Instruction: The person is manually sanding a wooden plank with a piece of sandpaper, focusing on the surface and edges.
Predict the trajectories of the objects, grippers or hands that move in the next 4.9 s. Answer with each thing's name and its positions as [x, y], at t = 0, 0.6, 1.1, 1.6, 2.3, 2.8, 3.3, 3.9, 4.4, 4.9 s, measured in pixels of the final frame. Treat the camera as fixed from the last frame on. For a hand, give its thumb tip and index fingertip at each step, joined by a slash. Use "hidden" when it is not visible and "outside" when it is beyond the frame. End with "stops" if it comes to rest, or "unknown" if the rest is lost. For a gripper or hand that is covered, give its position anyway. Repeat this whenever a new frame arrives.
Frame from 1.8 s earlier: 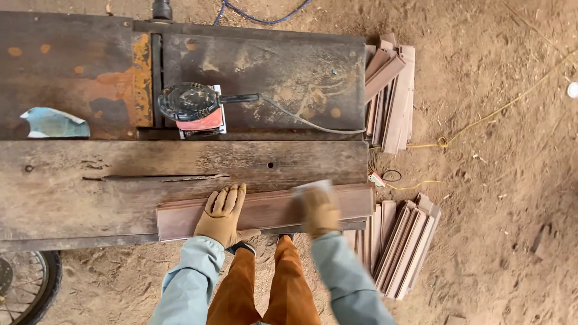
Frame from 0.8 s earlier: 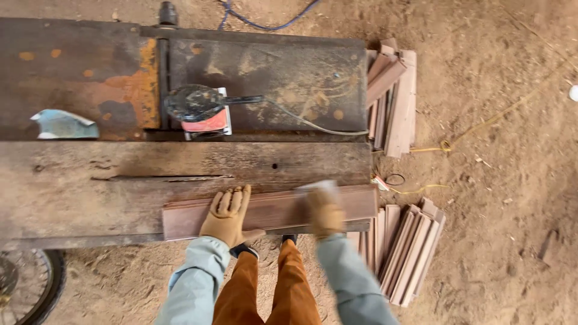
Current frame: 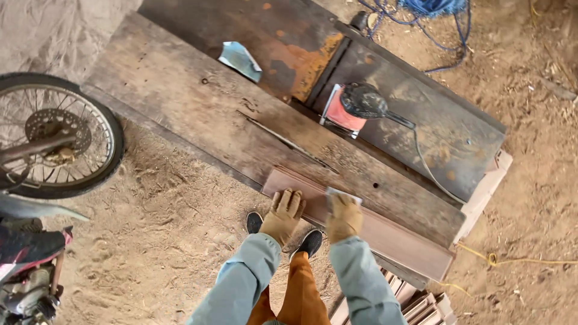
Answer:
grey sandpaper piece: [344, 196] [329, 188] [371, 212] [333, 186] [409, 226] [372, 215] [385, 223] [416, 248] [417, 245] [410, 264]
reddish wooden plank: [358, 223] [354, 222] [349, 220] [352, 217] [348, 217] [337, 216] [335, 212] stops
left hand: [292, 216]/[304, 199] [300, 216]/[301, 197] [299, 220]/[302, 199] [293, 214]/[300, 195] [288, 214]/[297, 195] [329, 235]/[342, 190] [326, 229]/[339, 186] [330, 225]/[342, 188] stops
right hand: [329, 211]/[327, 190] [325, 205]/[322, 186] [374, 227]/[367, 210] [325, 199]/[320, 186] [399, 240]/[390, 221] [360, 220]/[361, 213] [376, 234]/[375, 223] [413, 251]/[416, 246] [412, 252]/[417, 245] [409, 263]/[412, 256]

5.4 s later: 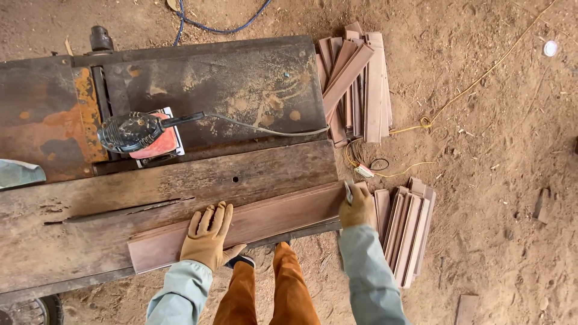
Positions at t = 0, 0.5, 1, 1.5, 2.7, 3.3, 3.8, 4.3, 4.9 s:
grey sandpaper piece: [349, 191] [348, 192] [354, 212] [349, 194] [346, 195] [348, 194] [349, 190] [353, 213] [351, 208]
right hand: [351, 199]/[349, 187] [351, 196]/[350, 185] [353, 211]/[353, 204] [350, 198]/[350, 189] [348, 200]/[346, 189] [349, 196]/[349, 187] [348, 199]/[348, 187] [353, 210]/[352, 203] [352, 218]/[352, 202]

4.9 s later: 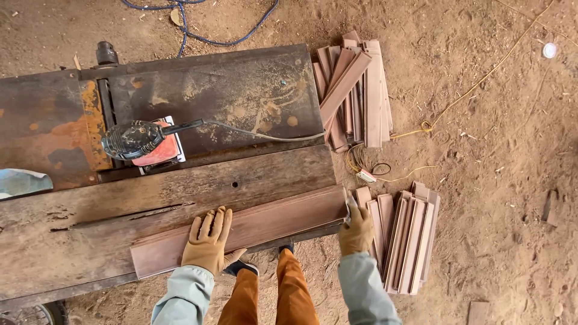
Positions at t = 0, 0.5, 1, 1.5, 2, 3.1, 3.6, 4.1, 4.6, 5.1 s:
grey sandpaper piece: [349, 208] [351, 212] [327, 189] [346, 183] [335, 185] [274, 205] [297, 205] [252, 219] [272, 210] [289, 213]
reddish wooden plank: [240, 231] [240, 230] [239, 228] [236, 228] [237, 231] [238, 230] [263, 226] [243, 247] [234, 248] [243, 238]
left hand: [245, 250]/[229, 208] [245, 248]/[229, 208] [244, 248]/[227, 209] [242, 246]/[224, 207] [243, 248]/[225, 209] [244, 250]/[226, 212] [188, 269]/[176, 247] [174, 294]/[170, 265] [169, 296]/[163, 270] [170, 282]/[170, 259]
right hand: [350, 218]/[349, 202] [349, 213]/[347, 200] [321, 204]/[316, 189] [345, 197]/[329, 182] [319, 202]/[316, 193] [275, 218]/[267, 203] [285, 222]/[277, 209] [245, 235]/[229, 226] [268, 226]/[260, 212] [281, 217]/[275, 221]

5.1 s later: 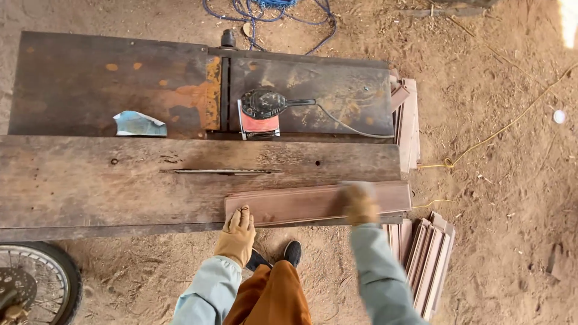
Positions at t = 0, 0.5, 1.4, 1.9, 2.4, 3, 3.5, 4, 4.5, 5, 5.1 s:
grey sandpaper piece: [358, 188] [302, 205] [359, 202] [386, 203] [368, 210] [307, 218] [308, 214] [299, 208] [311, 207] [344, 204] [363, 204]
reddish wooden plank: [318, 203] [328, 200] [318, 201] [320, 200] [319, 203] [318, 206] [316, 196] [316, 192] [326, 187] stops
left hand: [250, 232]/[251, 214] [244, 228]/[253, 212] [252, 228]/[247, 210] [264, 225]/[254, 205] [263, 225]/[259, 206] [276, 220]/[268, 199] [290, 224]/[294, 183] [285, 220]/[287, 180] [294, 215]/[299, 171] stops
right hand: [350, 191]/[343, 195] [309, 223]/[293, 206] [357, 201]/[350, 193] [369, 208]/[366, 194] [359, 217]/[353, 198] [312, 235]/[302, 214] [316, 223]/[312, 205] [317, 220]/[310, 198] [314, 207]/[311, 194] [338, 208]/[333, 203] [346, 209]/[344, 207]

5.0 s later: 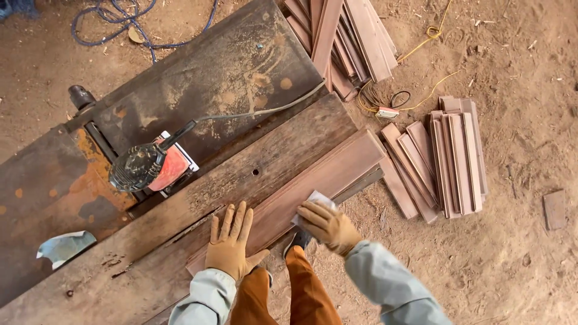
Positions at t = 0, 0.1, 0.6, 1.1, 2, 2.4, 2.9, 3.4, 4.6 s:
grey sandpaper piece: [314, 207] [338, 191] [362, 175] [443, 155] [372, 162] [353, 189] [386, 174] [364, 166] [360, 144]
right hand: [310, 215]/[301, 214] [321, 206]/[319, 205] [344, 188]/[342, 187] [420, 155]/[416, 154] [353, 170]/[348, 168] [338, 198]/[335, 204] [359, 186]/[352, 182] [346, 180]/[339, 164] [343, 162]/[334, 153]

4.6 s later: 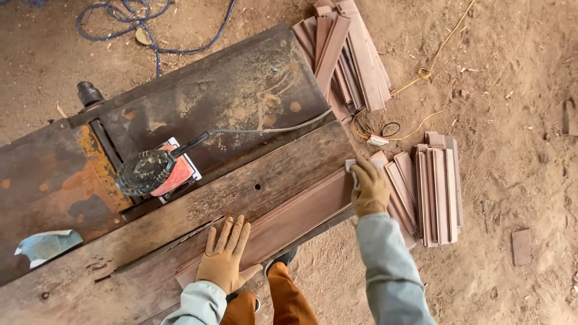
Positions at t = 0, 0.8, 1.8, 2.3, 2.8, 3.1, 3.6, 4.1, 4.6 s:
grey sandpaper piece: [360, 169] [274, 217] [325, 198] [302, 215] [302, 224] [359, 188] [335, 204] [306, 223] [290, 225]
right hand: [343, 185]/[335, 174] [279, 237]/[267, 218] [332, 203]/[324, 197] [312, 223]/[300, 203] [326, 224]/[309, 205] [347, 202]/[340, 182] [329, 215]/[312, 196] [318, 230]/[303, 207] [296, 230]/[285, 213]

